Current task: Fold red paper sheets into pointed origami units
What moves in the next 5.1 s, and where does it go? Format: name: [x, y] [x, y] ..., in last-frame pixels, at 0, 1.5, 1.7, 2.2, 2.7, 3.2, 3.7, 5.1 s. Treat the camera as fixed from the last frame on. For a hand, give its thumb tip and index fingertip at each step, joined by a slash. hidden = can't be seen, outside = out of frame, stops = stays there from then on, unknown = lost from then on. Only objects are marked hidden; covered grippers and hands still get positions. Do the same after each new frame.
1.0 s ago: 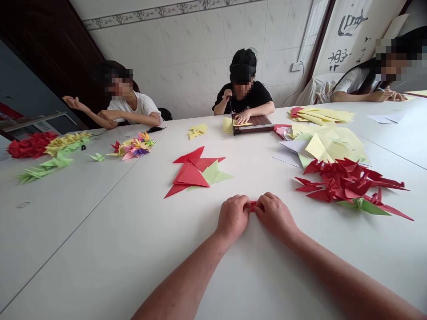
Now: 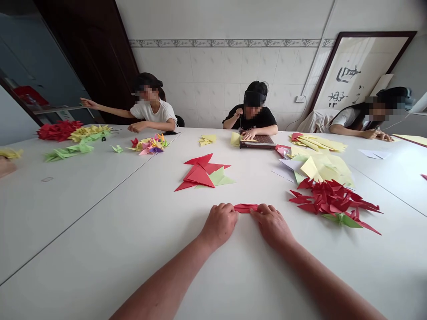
small folded red origami paper: [246, 209] [235, 199] [235, 198] [238, 198] [238, 182] [241, 184] [241, 184] [250, 188]
left hand: [230, 216]/[233, 223] [234, 195]/[236, 197] [234, 195]/[237, 197] [239, 196]/[237, 198] [239, 179]/[238, 183] [244, 182]/[245, 184] [243, 182]/[245, 185] [250, 194]/[248, 198]
right hand: [260, 218]/[251, 215] [241, 197]/[240, 204] [242, 197]/[242, 203] [244, 192]/[241, 194] [246, 183]/[249, 184] [244, 185]/[242, 191] [244, 186]/[245, 191] [252, 175]/[251, 185]

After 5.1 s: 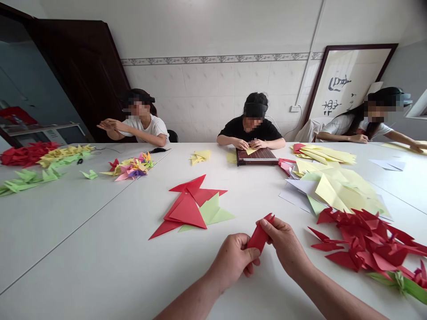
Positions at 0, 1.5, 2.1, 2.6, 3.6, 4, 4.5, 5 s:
small folded red origami paper: [259, 238] [261, 248] [255, 244] [247, 235] [249, 242] stops
left hand: [261, 251]/[258, 255] [259, 243]/[255, 252] [252, 236]/[251, 231] [244, 229]/[236, 216] [238, 243]/[250, 245] [238, 243]/[244, 251] [242, 234]/[237, 244] [240, 237]/[242, 243]
right hand: [261, 218]/[259, 232] [256, 226]/[261, 239] [256, 228]/[260, 238] [254, 237]/[252, 237] [256, 241]/[248, 248] [255, 241]/[253, 253] [255, 237]/[257, 243] [257, 239]/[253, 243]

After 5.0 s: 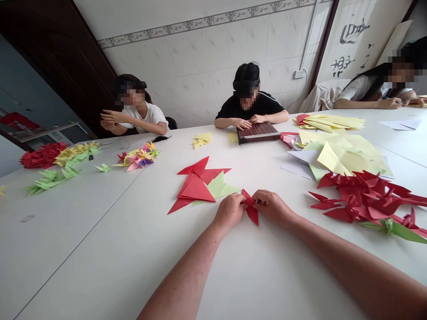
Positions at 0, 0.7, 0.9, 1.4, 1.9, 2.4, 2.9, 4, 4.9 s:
small folded red origami paper: [251, 207] [250, 208] [251, 208] [250, 211] [253, 213] stops
left hand: [244, 205]/[246, 210] [242, 202]/[239, 207] [242, 203]/[240, 208] [246, 205]/[242, 210] [246, 206]/[243, 212] [246, 205]/[245, 213] [247, 206]/[247, 213] [251, 208]/[255, 204] [249, 207]/[254, 200]
right hand: [259, 205]/[256, 208] [258, 203]/[261, 203] [256, 203]/[258, 204] [257, 206]/[260, 207] [260, 208]/[262, 211] [261, 209]/[263, 209] [262, 208]/[260, 202] [259, 207]/[259, 214] [260, 209]/[256, 197]

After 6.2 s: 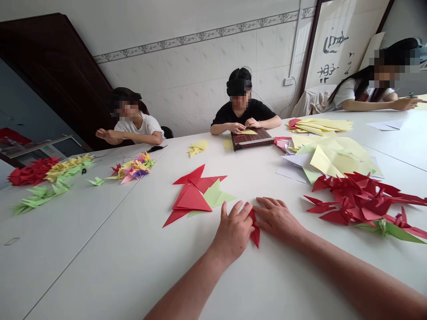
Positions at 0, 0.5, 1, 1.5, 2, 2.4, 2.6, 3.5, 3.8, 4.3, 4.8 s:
small folded red origami paper: [254, 227] [251, 224] [247, 206] [252, 211] [255, 224] [252, 215] [252, 214] [252, 213] [253, 212] [252, 213] [257, 215]
left hand: [248, 225]/[252, 227] [242, 218]/[248, 218] [237, 205]/[238, 202] [245, 209]/[249, 210] [245, 223]/[245, 232] [246, 222]/[245, 230] [245, 221]/[244, 227] [246, 219]/[246, 222] [249, 225]/[252, 228] [261, 244]/[256, 220] [250, 222]/[253, 218]
right hand: [255, 219]/[250, 208] [261, 213]/[254, 203] [264, 197]/[255, 197] [255, 210]/[252, 215] [261, 223]/[261, 232] [261, 221]/[267, 227] [261, 217]/[269, 224] [260, 216]/[267, 222] [262, 217]/[266, 221] [264, 233]/[256, 224] [269, 227]/[257, 222]

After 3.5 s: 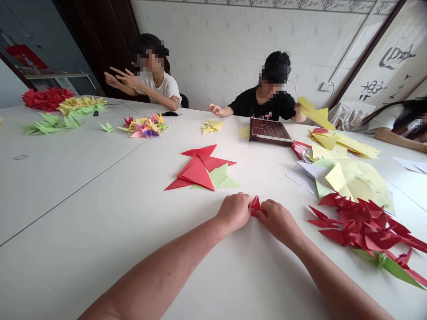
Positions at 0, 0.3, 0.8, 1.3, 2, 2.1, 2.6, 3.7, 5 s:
small folded red origami paper: [255, 205] [256, 204] [255, 205] [259, 209] [262, 198] [257, 194] [261, 200] [271, 206] [260, 209]
left hand: [248, 209]/[247, 211] [249, 216]/[251, 219] [257, 236]/[258, 213] [250, 213]/[254, 210] [258, 200]/[255, 197] [254, 195]/[252, 192] [258, 198]/[262, 200] [262, 219]/[266, 210] [261, 205]/[258, 211]
right hand: [262, 211]/[268, 218] [264, 212]/[267, 217] [262, 227]/[256, 217] [269, 223]/[257, 215] [267, 204]/[264, 202] [262, 201]/[265, 205] [258, 206]/[255, 206] [269, 210]/[267, 214] [259, 211]/[261, 217]

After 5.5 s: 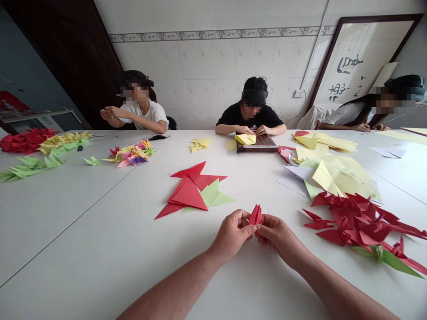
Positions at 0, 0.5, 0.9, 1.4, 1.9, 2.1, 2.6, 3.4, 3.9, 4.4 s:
small folded red origami paper: [256, 221] [254, 226] [254, 234] [254, 235] [253, 234] [253, 236] [253, 238] [253, 238] [254, 243] [252, 245]
left hand: [258, 224]/[255, 223] [255, 220]/[254, 225] [254, 221]/[250, 229] [252, 225]/[247, 218] [250, 232]/[252, 229] [248, 232]/[250, 233] [244, 239]/[244, 245] [239, 237]/[241, 250] [234, 245]/[240, 257] [230, 254]/[251, 246]
right hand: [252, 224]/[253, 231] [253, 231]/[256, 235] [252, 236]/[256, 243] [253, 231]/[257, 233] [260, 233]/[259, 231] [260, 238]/[260, 236] [265, 242]/[266, 246] [267, 244]/[264, 253] [274, 251]/[267, 262] [277, 262]/[254, 249]

